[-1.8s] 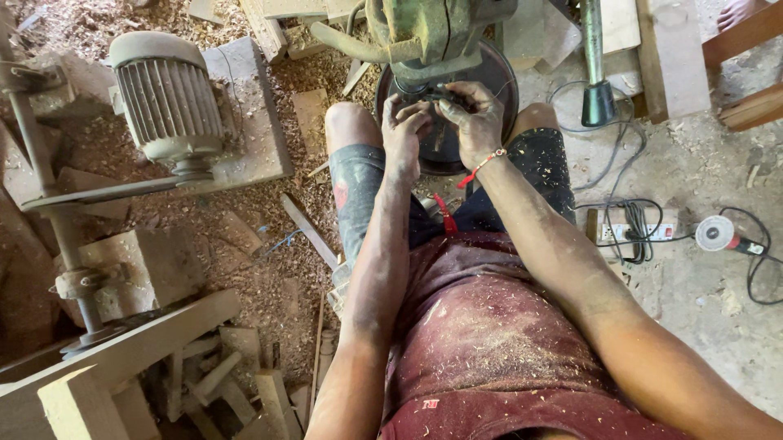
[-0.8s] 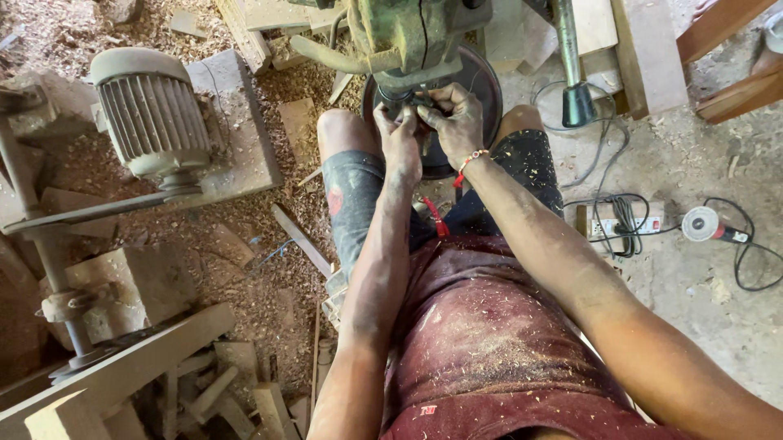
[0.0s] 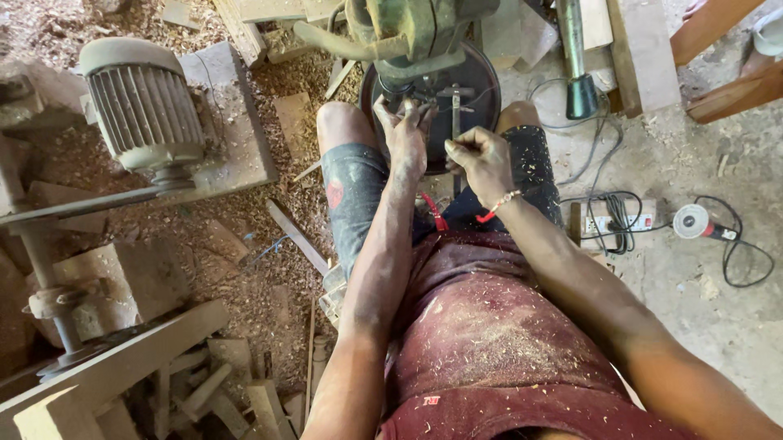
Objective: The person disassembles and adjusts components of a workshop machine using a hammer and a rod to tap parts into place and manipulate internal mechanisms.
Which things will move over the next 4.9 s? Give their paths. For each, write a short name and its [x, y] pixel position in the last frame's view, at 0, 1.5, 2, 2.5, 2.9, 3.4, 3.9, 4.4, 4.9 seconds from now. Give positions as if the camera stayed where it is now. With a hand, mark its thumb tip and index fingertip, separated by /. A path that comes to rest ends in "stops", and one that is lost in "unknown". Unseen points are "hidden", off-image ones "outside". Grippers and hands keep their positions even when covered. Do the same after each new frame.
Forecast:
metal-handled hammer: [456, 117] [456, 117] [456, 117] [456, 117] [456, 117] [456, 117] [463, 120] [475, 112] [505, 161]
small metal rod: [423, 108] [408, 101] [412, 100] [419, 100] [424, 100] [430, 100] [430, 97] hidden hidden
left hand: [411, 101]/[392, 89] [412, 110]/[389, 93] [412, 109]/[396, 91] [419, 109]/[402, 91] [427, 103]/[402, 82] [430, 97]/[408, 84] stops
right hand: [449, 140]/[453, 135] [417, 102]/[426, 86] [420, 104]/[428, 90] [417, 97]/[429, 80] [427, 91]/[431, 75] [432, 82]/[439, 57] [451, 166]/[471, 150] [467, 154]/[468, 156] [514, 216]/[512, 225]

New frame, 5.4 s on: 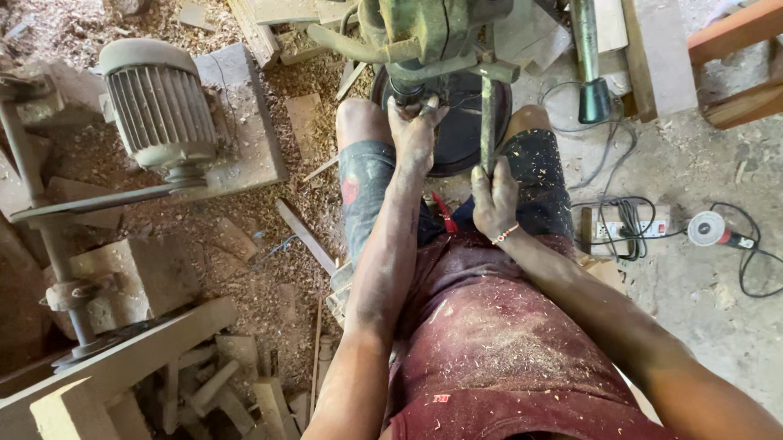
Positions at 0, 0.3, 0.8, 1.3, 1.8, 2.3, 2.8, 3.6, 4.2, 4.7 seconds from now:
metal-handled hammer: [488, 116] [490, 111] [481, 107] [467, 118] [492, 100] [500, 96] [479, 143] [483, 153] stops
right hand: [475, 168]/[482, 174] [472, 166]/[481, 171] [474, 163]/[476, 167] [470, 164]/[477, 168] [472, 162]/[474, 168] [485, 159]/[484, 169] [471, 176]/[477, 193] [445, 83]/[459, 71] [444, 84]/[441, 83] [459, 82]/[459, 82]

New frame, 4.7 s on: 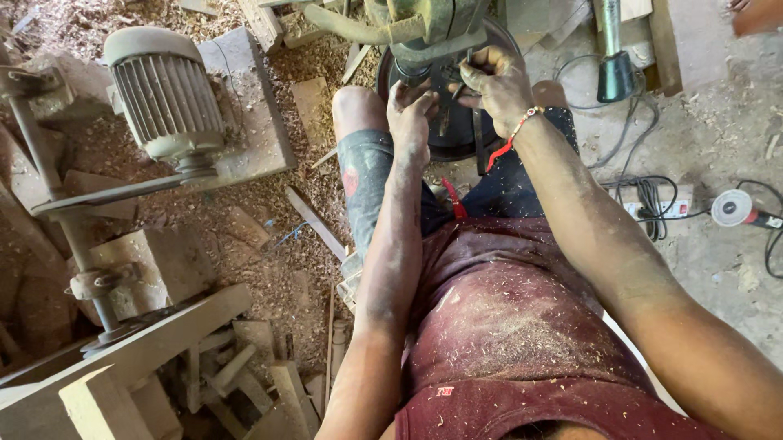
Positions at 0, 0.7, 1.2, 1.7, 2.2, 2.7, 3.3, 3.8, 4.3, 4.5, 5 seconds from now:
small metal rod: [455, 88] [443, 79] [447, 79] [443, 76] [441, 79] [436, 74] hidden hidden hidden hidden hidden
right hand: [463, 64]/[464, 65] [446, 83]/[458, 82] [447, 80]/[460, 82] [449, 81]/[460, 77] [442, 80]/[455, 80] [440, 79]/[441, 73] [437, 76]/[441, 71] [437, 79]/[441, 75] [441, 76]/[448, 68] [446, 77]/[451, 67] [488, 140]/[491, 130]

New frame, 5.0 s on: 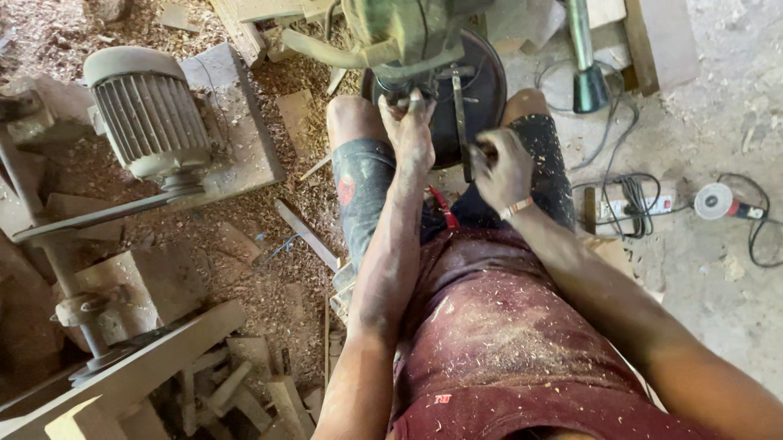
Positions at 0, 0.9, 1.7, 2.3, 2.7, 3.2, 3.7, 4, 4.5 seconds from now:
metal-handled hammer: [460, 120] [517, 146] [487, 99] [485, 95] [465, 102] [458, 101] [501, 86] [497, 44] [466, 41]
right hand: [475, 147]/[478, 138] [513, 208]/[510, 192] [465, 149]/[459, 156] [468, 148]/[460, 156] [469, 147]/[462, 159] [467, 145]/[463, 161] [474, 130]/[476, 147] [450, 77]/[458, 74] [432, 88]/[436, 64]

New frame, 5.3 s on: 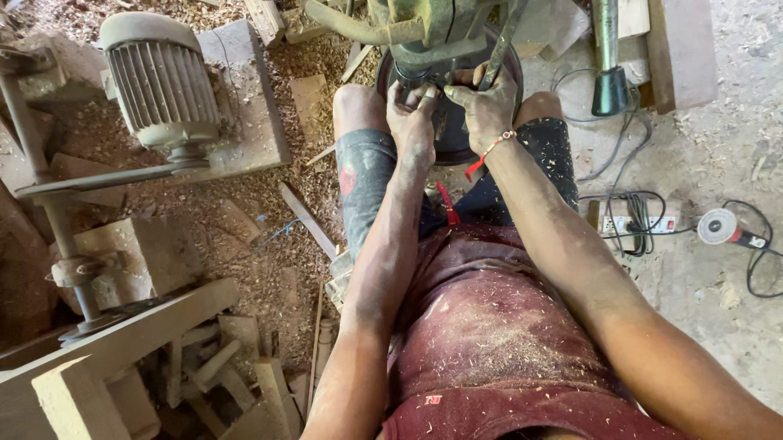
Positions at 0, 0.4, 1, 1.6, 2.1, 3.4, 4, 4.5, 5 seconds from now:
metal-handled hammer: [503, 44] [503, 47] [502, 48] [502, 44] [496, 44] [517, 143] [475, 109] [480, 114] [501, 105]
small metal rod: [445, 81] [446, 81] [442, 84] [440, 83] [434, 81] [437, 76] [429, 75] [430, 78] [434, 72]
left hand: [432, 90]/[412, 74] [434, 89]/[418, 73] [433, 91]/[414, 73] [435, 88]/[415, 72] [430, 90]/[418, 86] [428, 83]/[442, 78] [426, 82]/[441, 79] [427, 84]/[442, 84] [428, 79]/[445, 78]
right hand: [453, 87]/[477, 77] [450, 95]/[476, 83] [453, 95]/[475, 83] [453, 91]/[475, 79] [447, 88]/[469, 75] [515, 177]/[526, 178] [478, 140]/[494, 141] [480, 145]/[495, 140] [491, 147]/[504, 150]

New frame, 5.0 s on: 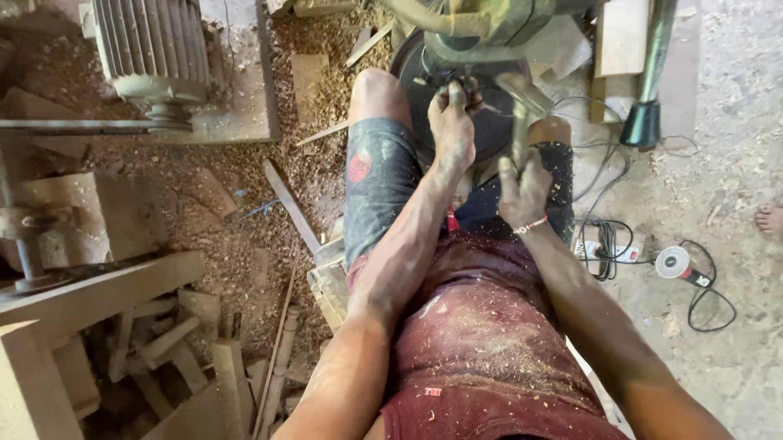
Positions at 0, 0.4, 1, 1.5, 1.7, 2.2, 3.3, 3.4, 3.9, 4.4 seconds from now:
metal-handled hammer: [520, 122] [527, 133] [532, 125] [530, 74] [515, 65] [505, 77] [502, 83] [508, 84] [525, 123] [505, 118]
right hand: [504, 161]/[514, 167] [506, 164]/[515, 170] [504, 160]/[503, 170] [491, 107]/[495, 98] [479, 101]/[484, 87] [470, 97]/[477, 89] [472, 95]/[476, 90] [480, 102]/[484, 100] [510, 175]/[499, 173] [492, 164]/[495, 166]

